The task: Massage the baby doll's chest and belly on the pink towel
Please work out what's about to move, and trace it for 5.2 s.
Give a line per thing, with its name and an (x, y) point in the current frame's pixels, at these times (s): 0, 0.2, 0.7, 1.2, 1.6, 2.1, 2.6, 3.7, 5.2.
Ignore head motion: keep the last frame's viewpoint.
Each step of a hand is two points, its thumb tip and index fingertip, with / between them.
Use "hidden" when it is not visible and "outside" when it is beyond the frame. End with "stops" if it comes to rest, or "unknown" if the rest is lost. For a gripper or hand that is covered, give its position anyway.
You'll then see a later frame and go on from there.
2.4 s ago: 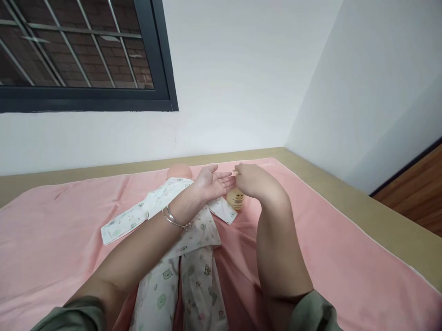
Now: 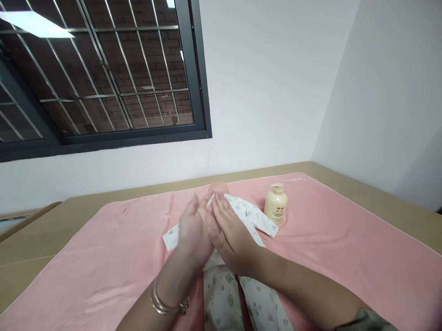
baby doll in white patterned pajamas: (221, 256) (221, 256) (226, 240) (228, 244) stops
left hand: (198, 194)/(214, 187) (206, 202)/(224, 193) (204, 197)/(205, 189) (210, 204)/(204, 195) (208, 205)/(205, 197) (213, 210)/(217, 204) (215, 208)/(217, 207) (217, 208)/(213, 200) (217, 211)/(212, 201)
right hand: (209, 233)/(208, 200) (213, 245)/(218, 199) (217, 206)/(218, 191) (218, 212)/(216, 199) (220, 211)/(217, 200) (224, 209)/(223, 201) (222, 212)/(221, 202) (227, 201)/(229, 198) (225, 204)/(229, 196)

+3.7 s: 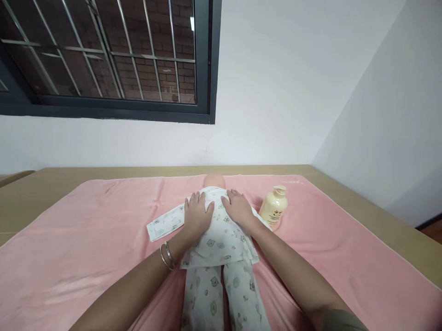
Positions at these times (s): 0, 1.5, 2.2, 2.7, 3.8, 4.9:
right hand: (223, 197)/(225, 194) (220, 199)/(225, 191) (219, 203)/(223, 193) (218, 207)/(218, 198) (220, 200)/(226, 192) (221, 198)/(227, 191)

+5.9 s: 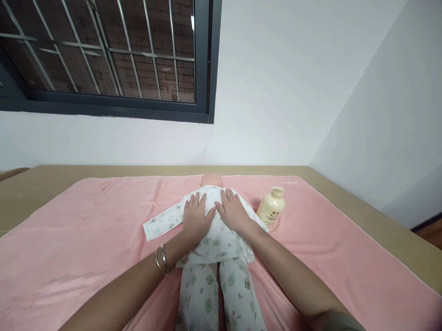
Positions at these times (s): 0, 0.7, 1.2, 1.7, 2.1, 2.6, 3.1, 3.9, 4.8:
baby doll in white patterned pajamas: (214, 240) (215, 242) (215, 243) (215, 241) (215, 242) (215, 242) (211, 238) (212, 227) (212, 227)
left hand: (211, 208)/(205, 196) (210, 211)/(210, 201) (210, 211)/(210, 202) (209, 209)/(207, 196) (206, 207)/(202, 194) (198, 207)/(197, 193) (201, 206)/(199, 192) (246, 183)/(261, 190) unknown
right hand: (217, 204)/(221, 193) (215, 214)/(212, 203) (215, 212)/(213, 199) (217, 210)/(217, 207) (215, 204)/(216, 188) (206, 211)/(206, 194) (216, 206)/(211, 190) (284, 195)/(277, 198) (215, 208)/(216, 190)

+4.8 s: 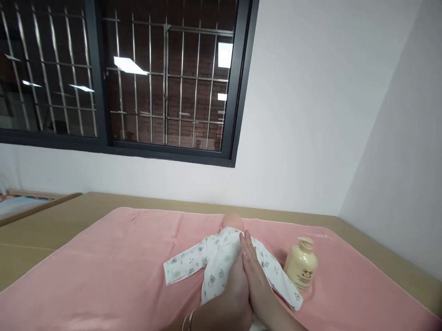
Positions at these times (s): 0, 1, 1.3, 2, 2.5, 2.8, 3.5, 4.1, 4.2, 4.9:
baby doll in white patterned pajamas: (228, 279) (236, 299) (234, 306) (237, 305) (234, 308) (227, 299) (233, 313) (232, 310) (231, 309) (229, 315)
right hand: (242, 253)/(240, 233) (235, 248)/(234, 231) (230, 270)/(224, 252) (230, 252)/(234, 235) (239, 293)/(244, 257) (234, 289)/(234, 259) (246, 261)/(245, 249) (236, 244)/(239, 233) (236, 245)/(239, 233) (237, 252)/(234, 244)

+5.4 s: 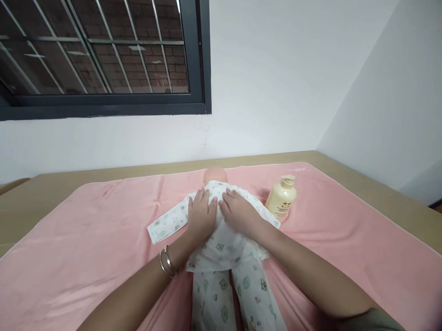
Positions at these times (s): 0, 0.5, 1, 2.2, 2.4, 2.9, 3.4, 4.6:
right hand: (222, 204)/(220, 197) (221, 205)/(222, 193) (223, 205)/(221, 194) (221, 198)/(220, 187) (221, 197)/(220, 187) (221, 197)/(221, 185) (222, 210)/(220, 204) (224, 193)/(225, 186)

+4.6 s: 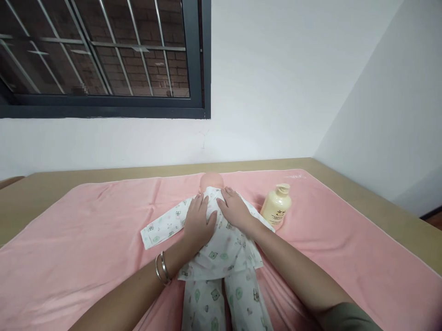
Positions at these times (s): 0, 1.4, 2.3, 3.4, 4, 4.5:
left hand: (212, 211)/(209, 197) (210, 213)/(212, 203) (213, 216)/(211, 201) (200, 212)/(189, 195) (200, 208)/(190, 191) (248, 182)/(266, 189)
right hand: (219, 199)/(221, 192) (218, 208)/(219, 196) (216, 202)/(217, 190) (209, 215)/(206, 198) (210, 217)/(205, 202) (295, 180)/(282, 180)

